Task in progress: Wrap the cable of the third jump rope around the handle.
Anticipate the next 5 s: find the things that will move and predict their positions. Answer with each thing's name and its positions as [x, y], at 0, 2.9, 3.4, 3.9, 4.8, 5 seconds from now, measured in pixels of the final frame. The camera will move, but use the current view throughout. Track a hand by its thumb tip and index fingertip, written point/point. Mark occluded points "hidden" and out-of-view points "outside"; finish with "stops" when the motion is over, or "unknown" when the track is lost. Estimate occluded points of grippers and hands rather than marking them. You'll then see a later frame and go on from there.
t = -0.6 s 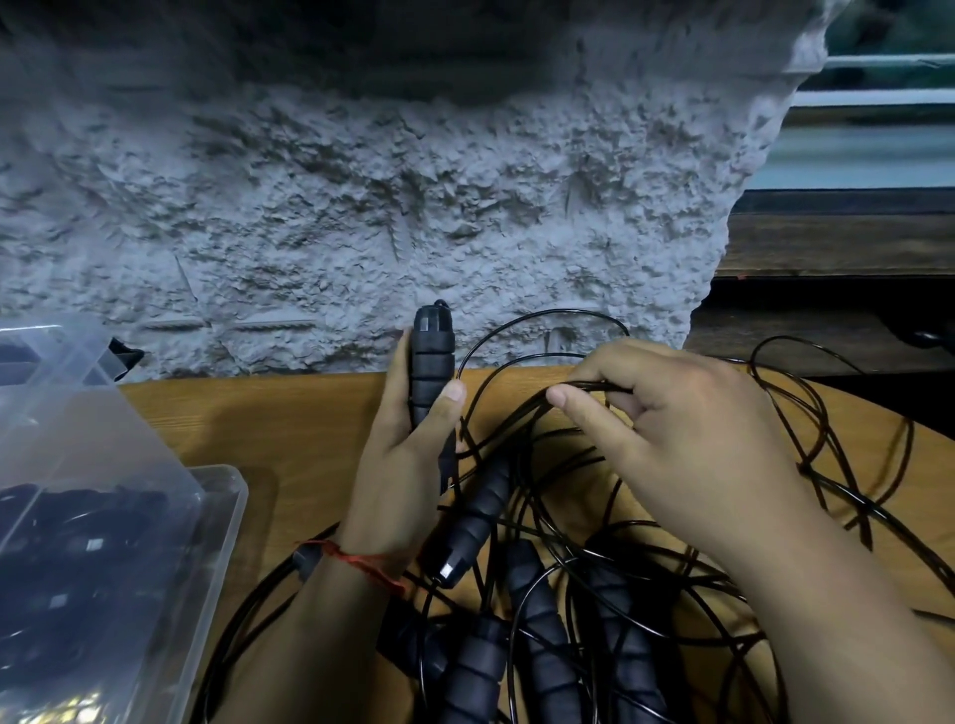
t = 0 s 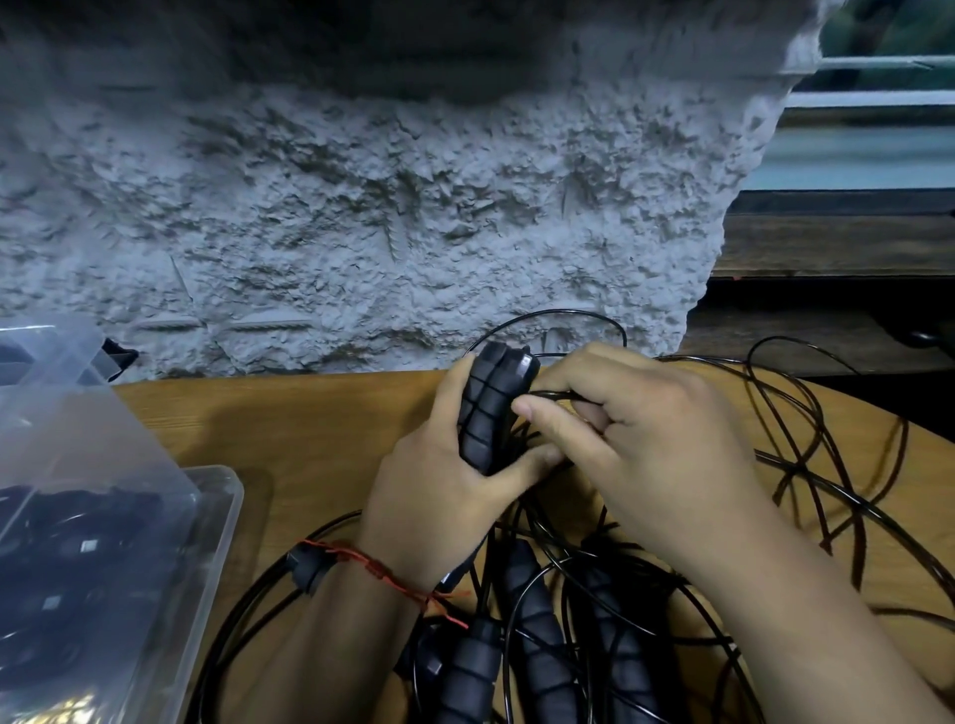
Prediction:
black jump rope with foam handles: [486, 415] [472, 426] [435, 419] [454, 403] [472, 403] [477, 406]
left hand: [559, 447]/[490, 341] [437, 420]/[450, 460] unknown
right hand: [524, 394]/[535, 396] [484, 463]/[511, 491] [442, 480]/[472, 491] [457, 466]/[487, 472] [505, 422]/[514, 443] [505, 423]/[516, 453]

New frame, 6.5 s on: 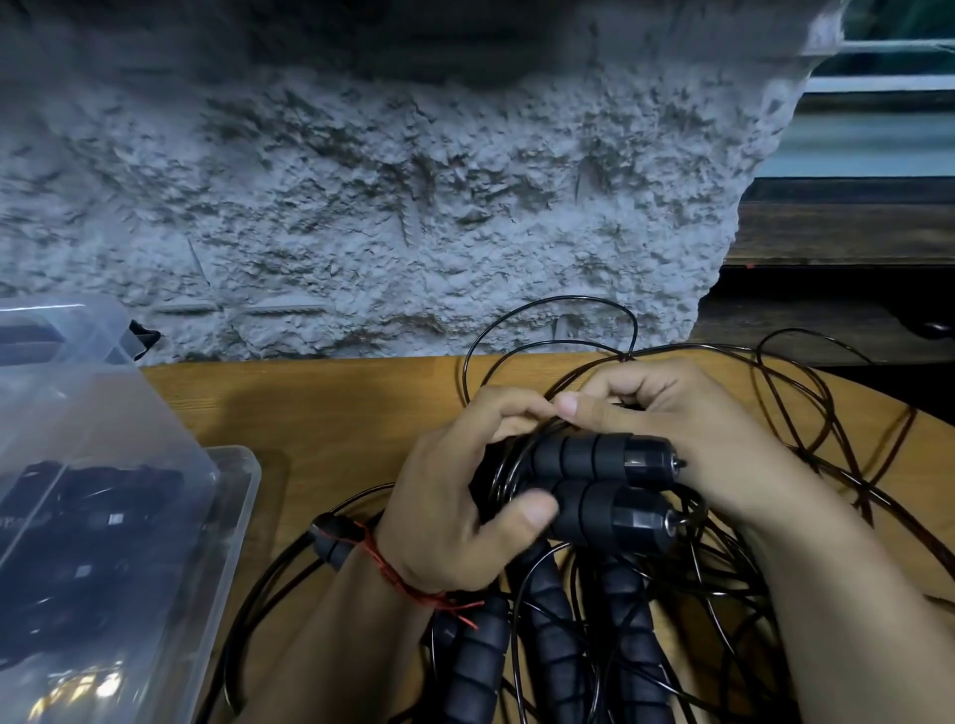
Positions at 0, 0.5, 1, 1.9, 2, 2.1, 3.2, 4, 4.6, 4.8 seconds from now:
black jump rope with foam handles: [555, 478] [563, 470] [446, 363] [470, 380] [489, 374] [496, 378] [519, 432] [557, 482] [448, 373] [467, 376]
left hand: [559, 457]/[549, 403] [597, 508]/[561, 396] [466, 361]/[473, 361] [480, 400]/[474, 342] [499, 400]/[483, 338] [503, 402]/[487, 328] [537, 418]/[529, 406] [608, 526]/[553, 390] [494, 371]/[463, 357] [514, 407]/[465, 354]
right hand: [567, 402]/[581, 440] [549, 402]/[573, 441] [529, 417]/[515, 419] [537, 387]/[547, 414] [528, 394]/[543, 421] [526, 400]/[541, 423] [545, 392]/[557, 387] [577, 419]/[577, 435] [531, 413]/[537, 425] [544, 398]/[543, 409]

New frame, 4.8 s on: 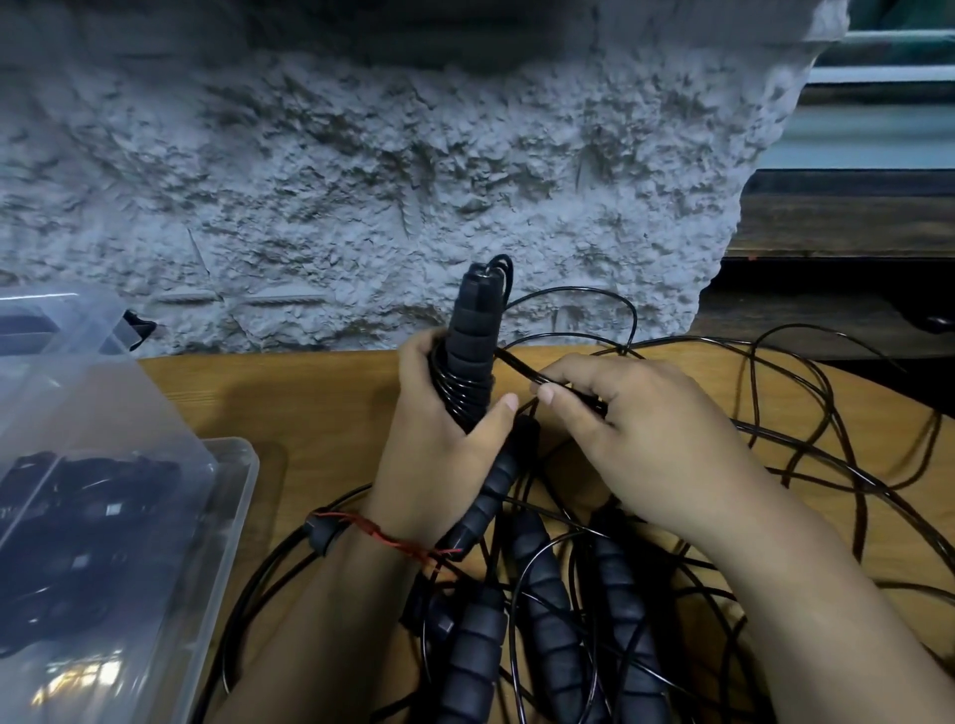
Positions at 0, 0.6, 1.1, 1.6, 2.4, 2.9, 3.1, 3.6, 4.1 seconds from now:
black jump rope with foam handles: [467, 366] [485, 384] [527, 430] [568, 481] [568, 466] [468, 362] [489, 370] [443, 354] [492, 386]
left hand: [514, 397]/[465, 343] [499, 408]/[485, 376] [574, 444]/[544, 394] [589, 505]/[579, 409] [585, 481]/[579, 393] [509, 369]/[480, 355] [539, 397]/[490, 339] [466, 374]/[419, 321] [507, 406]/[488, 333]
right hand: [543, 387]/[543, 399] [503, 418]/[514, 427] [538, 395]/[540, 393] [567, 435]/[594, 430] [552, 416]/[572, 427] [535, 381]/[530, 369] [548, 378]/[542, 377] [498, 416]/[539, 449] [509, 394]/[536, 433]

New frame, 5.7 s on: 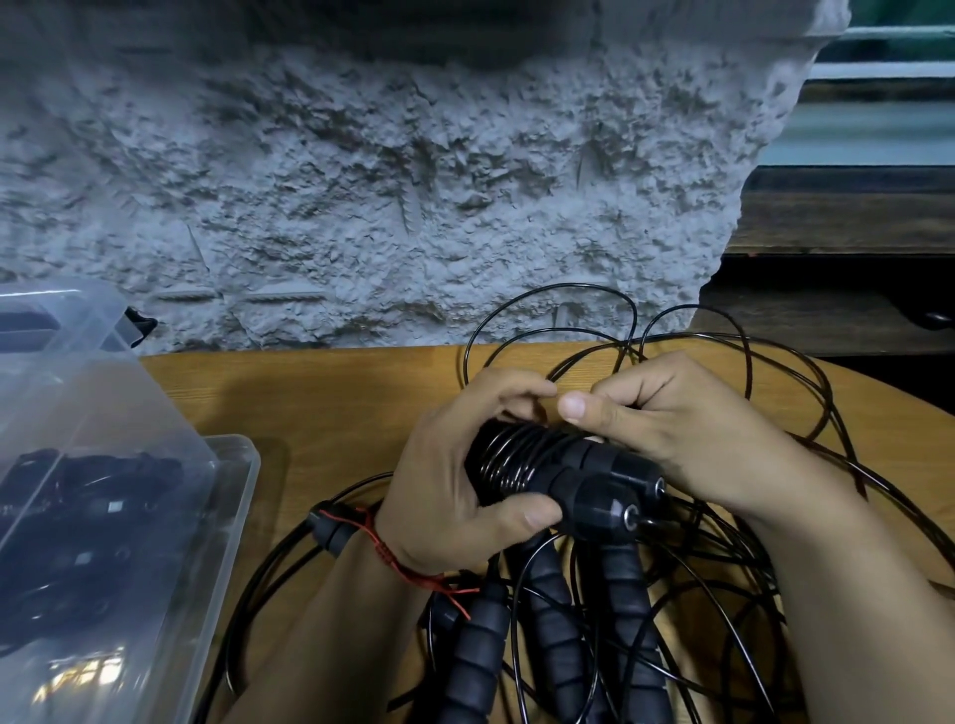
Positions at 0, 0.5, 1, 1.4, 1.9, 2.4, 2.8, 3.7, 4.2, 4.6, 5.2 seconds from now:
black jump rope with foam handles: [548, 470] [550, 455] [534, 393] [468, 364] [502, 372] [503, 351] [522, 346] [528, 333] [527, 331] [467, 308] [497, 342]
left hand: [581, 463]/[556, 387] [581, 467]/[554, 374] [482, 357]/[531, 365] [415, 331]/[494, 347] [479, 364]/[500, 323] [511, 386]/[469, 309] [513, 392]/[486, 317] [513, 367]/[494, 308] [525, 389]/[479, 310] [481, 365]/[424, 306] [511, 382]/[474, 320]
right hand: [559, 396]/[610, 462] [577, 384]/[582, 408] [567, 375]/[544, 395] [536, 379]/[537, 393] [516, 388]/[527, 367] [540, 365]/[530, 355] [541, 355]/[539, 339] [563, 370]/[538, 350] [603, 327]/[587, 377] [570, 350]/[535, 360] [557, 365]/[559, 382]

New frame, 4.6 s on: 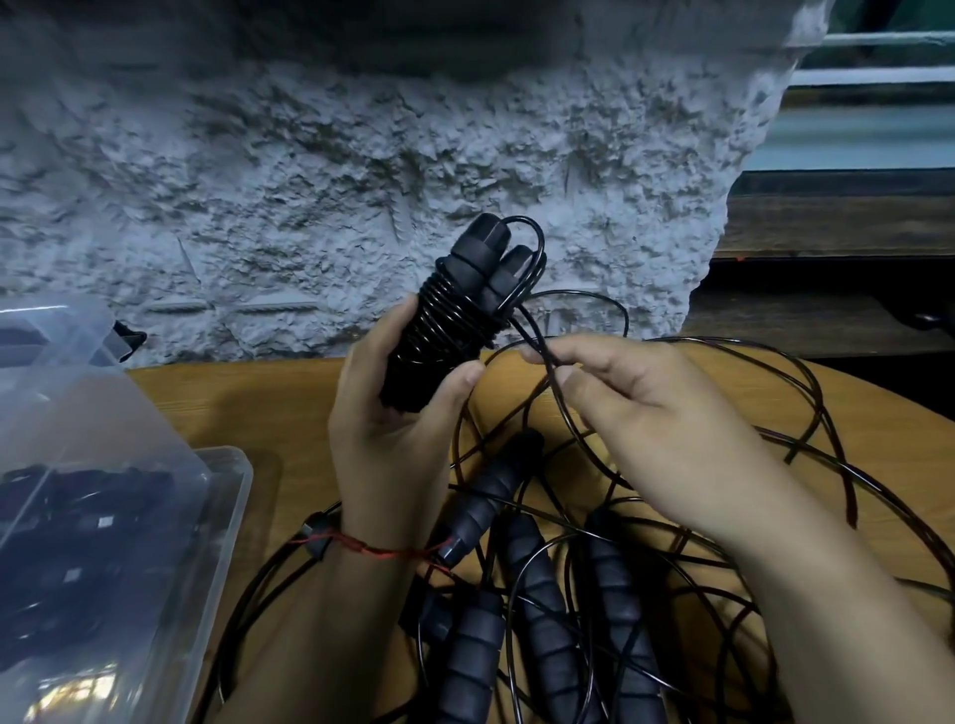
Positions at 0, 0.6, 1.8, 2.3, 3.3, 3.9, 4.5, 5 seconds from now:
black jump rope with foam handles: [454, 318] [485, 352] [548, 429] [551, 439] [555, 454] [530, 442] [531, 428] [544, 451]
left hand: [470, 374]/[411, 316] [500, 391]/[462, 330] [569, 474]/[532, 393] [572, 467]/[545, 413] [536, 424]/[531, 425] [483, 409]/[502, 404] [497, 408]/[505, 392] [509, 414]/[515, 405]
right hand: [557, 358]/[523, 369] [544, 374]/[547, 391] [587, 386]/[545, 351] [550, 380]/[529, 398] [546, 390]/[528, 365] [545, 407]/[527, 395] [543, 401]/[539, 360] [541, 423]/[536, 408]

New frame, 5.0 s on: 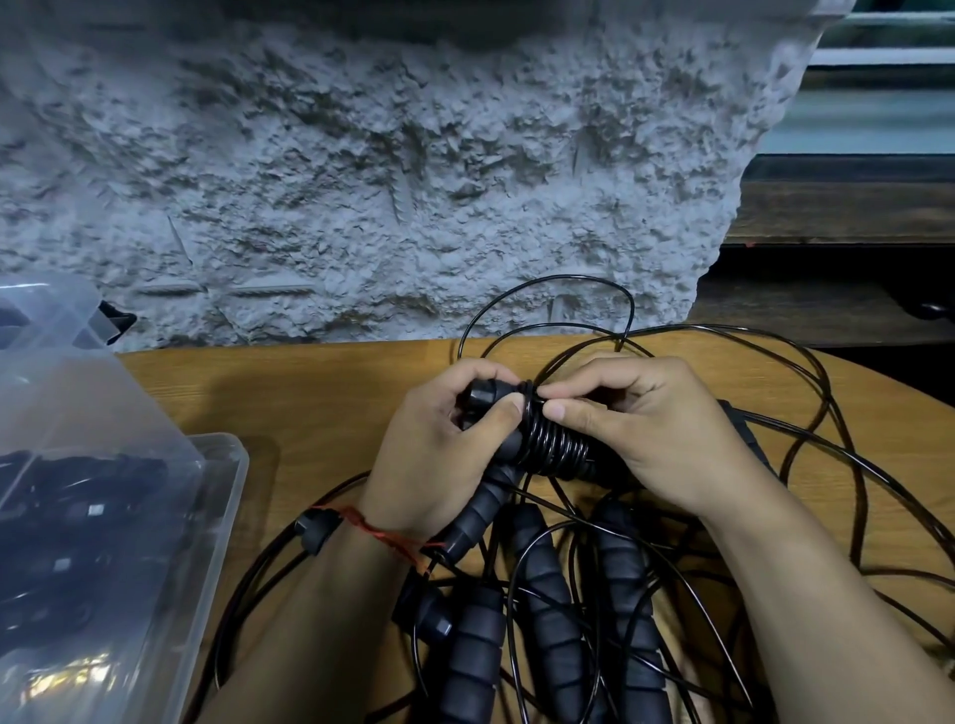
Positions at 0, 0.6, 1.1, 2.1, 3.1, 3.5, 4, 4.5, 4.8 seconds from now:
black jump rope with foam handles: [552, 440] [563, 458] [558, 433] [530, 460] [567, 416] [558, 413] [546, 426] stops
left hand: [516, 402]/[522, 393] [524, 425]/[544, 409] [513, 407]/[514, 415] [416, 341]/[417, 442] [500, 382]/[494, 370] [498, 372]/[499, 339] [499, 369]/[505, 367] [502, 378]/[508, 375] [520, 396]/[528, 394]
right hand: [549, 412]/[545, 396] [550, 429]/[570, 420] [506, 477]/[511, 366] [493, 483]/[501, 430] [570, 360]/[540, 371] [564, 356]/[523, 372] [540, 369]/[538, 406] [545, 360]/[548, 391] [552, 356]/[557, 399]

